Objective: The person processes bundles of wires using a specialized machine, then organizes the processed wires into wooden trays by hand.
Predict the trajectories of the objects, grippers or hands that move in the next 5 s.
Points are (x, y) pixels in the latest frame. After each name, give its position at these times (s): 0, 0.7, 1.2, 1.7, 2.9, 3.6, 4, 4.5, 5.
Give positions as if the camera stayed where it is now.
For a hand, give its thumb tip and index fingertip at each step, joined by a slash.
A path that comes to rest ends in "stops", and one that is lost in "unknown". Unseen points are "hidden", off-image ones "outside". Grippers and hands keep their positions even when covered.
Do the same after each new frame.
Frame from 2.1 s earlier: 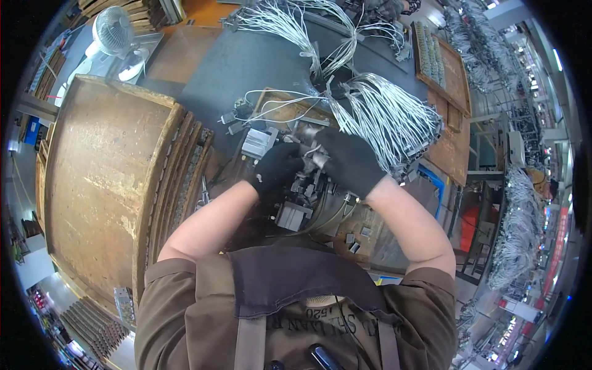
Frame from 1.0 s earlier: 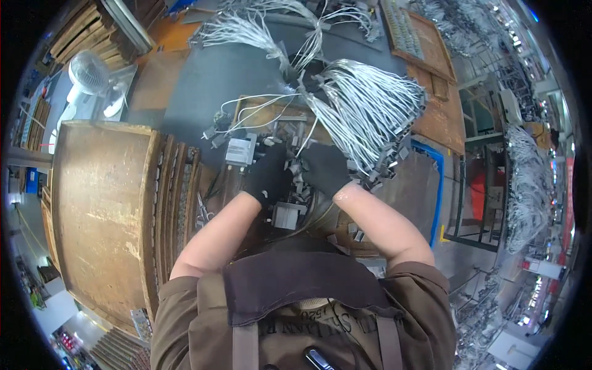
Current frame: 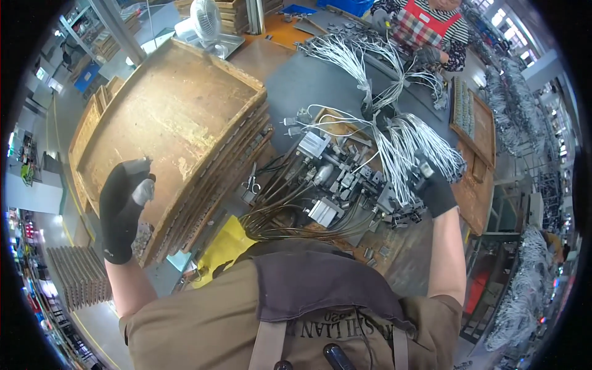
small metal component: hidden hidden (138, 234) (130, 211) (339, 169) (346, 172) (347, 174) hidden hidden
left hand: (149, 185)/(145, 164) (140, 187)/(138, 169) (130, 229)/(123, 200) (134, 219)/(131, 204) (334, 176)/(340, 154) (342, 182)/(347, 163) (340, 175)/(343, 168) (349, 187)/(349, 166) (347, 182)/(345, 169)
right hand: (418, 169)/(416, 152) (431, 152)/(429, 149) (372, 185)/(372, 167) (361, 185)/(358, 172) (357, 177)/(349, 153) (357, 176)/(344, 149) (362, 167)/(361, 143) (358, 192)/(356, 178) (356, 184)/(356, 173)

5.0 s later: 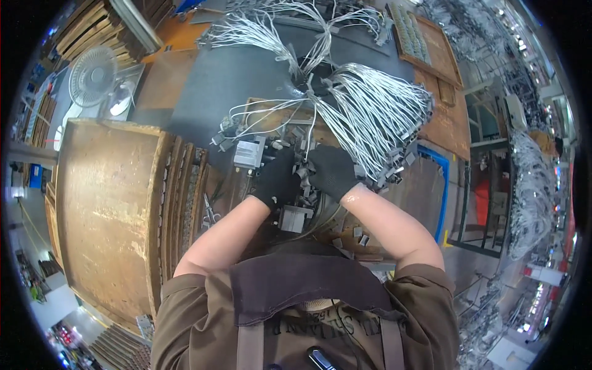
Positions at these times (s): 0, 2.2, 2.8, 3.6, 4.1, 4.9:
small metal component: hidden (317, 162) (293, 177) (299, 173) (303, 167) hidden
left hand: (304, 172)/(297, 158) (318, 161)/(317, 158) (293, 188)/(289, 163) (294, 186)/(291, 161) (298, 169)/(300, 153) (303, 178)/(299, 156)
right hand: (314, 171)/(310, 160) (365, 198)/(355, 189) (312, 173)/(290, 152) (315, 168)/(289, 148) (308, 160)/(289, 140) (313, 178)/(303, 166)

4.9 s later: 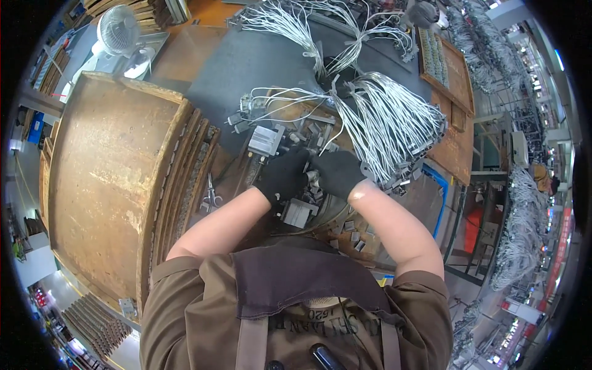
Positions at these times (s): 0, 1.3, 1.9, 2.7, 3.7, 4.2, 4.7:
small metal component: (129, 307) (129, 307) (129, 307) (129, 303) (332, 164) (323, 164) (313, 165)
white wire with connector: (331, 140) (335, 141) (335, 141) (335, 141) (335, 141) (291, 99) hidden
white wire with connector: hidden hidden hidden hidden hidden (328, 112) (340, 127)
left hand: (314, 174)/(312, 152) (269, 196)/(266, 184) (234, 244)/(227, 221) (129, 313)/(126, 303) (324, 174)/(321, 156) (269, 122)/(264, 101) (309, 177)/(306, 148)
right hand: (322, 176)/(314, 163) (362, 216)/(368, 210) (372, 178)/(371, 169) (337, 179)/(331, 157) (357, 195)/(355, 181) (318, 144)/(300, 133) (325, 169)/(310, 140)

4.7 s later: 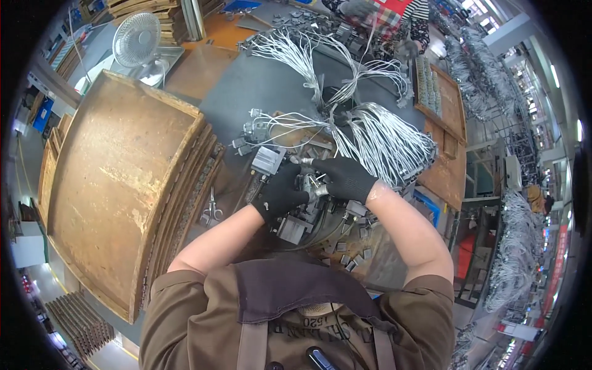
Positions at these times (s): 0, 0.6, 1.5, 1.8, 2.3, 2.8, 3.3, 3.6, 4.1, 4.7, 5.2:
worn shallow wooden tray: (116, 178) (116, 178) (116, 178) (116, 178) (116, 178) (116, 178) (116, 178) (116, 178) (117, 180) (45, 239) (38, 216)
white wire with connector: (336, 152) (333, 151) (329, 155) (327, 157) (327, 150) (297, 119) hidden hidden hidden hidden hidden
left hand: (305, 197)/(304, 170) (306, 176)/(308, 168) (308, 194)/(307, 176) (313, 190)/(307, 173) (308, 177)/(304, 163) (281, 112)/(279, 105) (264, 168)/(259, 144) (72, 242)/(54, 240) (83, 270)/(86, 261) (79, 354)/(67, 335) (39, 265)/(38, 255)
right hand: (321, 190)/(308, 162) (321, 173)/(306, 155) (319, 191)/(317, 183) (322, 194)/(324, 184) (326, 191)/(339, 177) (329, 185)/(340, 173) (332, 183)/(340, 177) (338, 177)/(347, 163) (337, 180)/(347, 171) (338, 183)/(347, 171) (346, 183)/(355, 173)

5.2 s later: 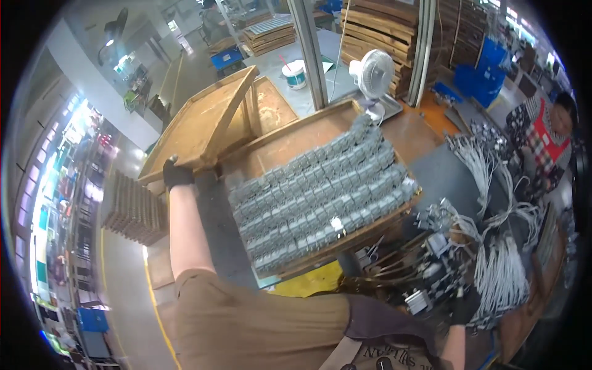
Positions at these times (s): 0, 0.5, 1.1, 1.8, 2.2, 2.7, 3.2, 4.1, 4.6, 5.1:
worn shallow wooden tray: (204, 125) (229, 117) (230, 116) (234, 118) stops
small metal component: (363, 121) (363, 121) (363, 121) (361, 121) (378, 118) (411, 111) (438, 287) (415, 266) (445, 281) (443, 275)
white wire with connector: hidden hidden hidden hidden hidden hidden hidden (485, 251) (484, 257) (482, 263)
left hand: (171, 154)/(175, 147) (248, 131)/(243, 133) (260, 119)/(257, 124) (363, 112)/(356, 113) (343, 119)/(346, 113) (394, 104)/(398, 100) (440, 287)/(444, 278) (414, 274)/(415, 266) (438, 288)/(445, 272) (438, 281)/(449, 265)
right hand: (461, 291)/(471, 287) (461, 296)/(473, 290) (463, 293)/(474, 289) (459, 292)/(467, 293) (456, 289)/(471, 282) (458, 287)/(468, 280) (482, 297)/(484, 293) (464, 268)/(460, 263) (451, 316)/(455, 307) (461, 313)/(461, 307)

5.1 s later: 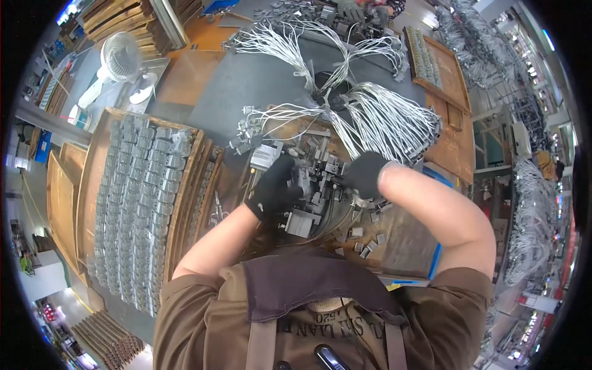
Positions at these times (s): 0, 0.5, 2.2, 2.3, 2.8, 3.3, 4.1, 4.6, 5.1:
small metal component: (302, 179) (315, 187) hidden hidden hidden hidden hidden hidden hidden
small metal component: hidden hidden hidden hidden hidden hidden (112, 117) (120, 123) (120, 88)
left hand: (303, 189)/(301, 164) (313, 198)/(312, 176) (318, 191)/(313, 179) (317, 198)/(311, 172) (316, 182)/(309, 168) (311, 191)/(302, 174) (111, 118)/(110, 120) (106, 122)/(109, 120) (136, 97)/(134, 89)
right hand: (364, 196)/(359, 189) (326, 192)/(307, 162) (321, 199)/(322, 183) (328, 193)/(325, 182) (323, 185)/(324, 175) (365, 169)/(366, 159) (407, 112)/(392, 114) (320, 140)/(321, 139) (322, 166)/(319, 163)

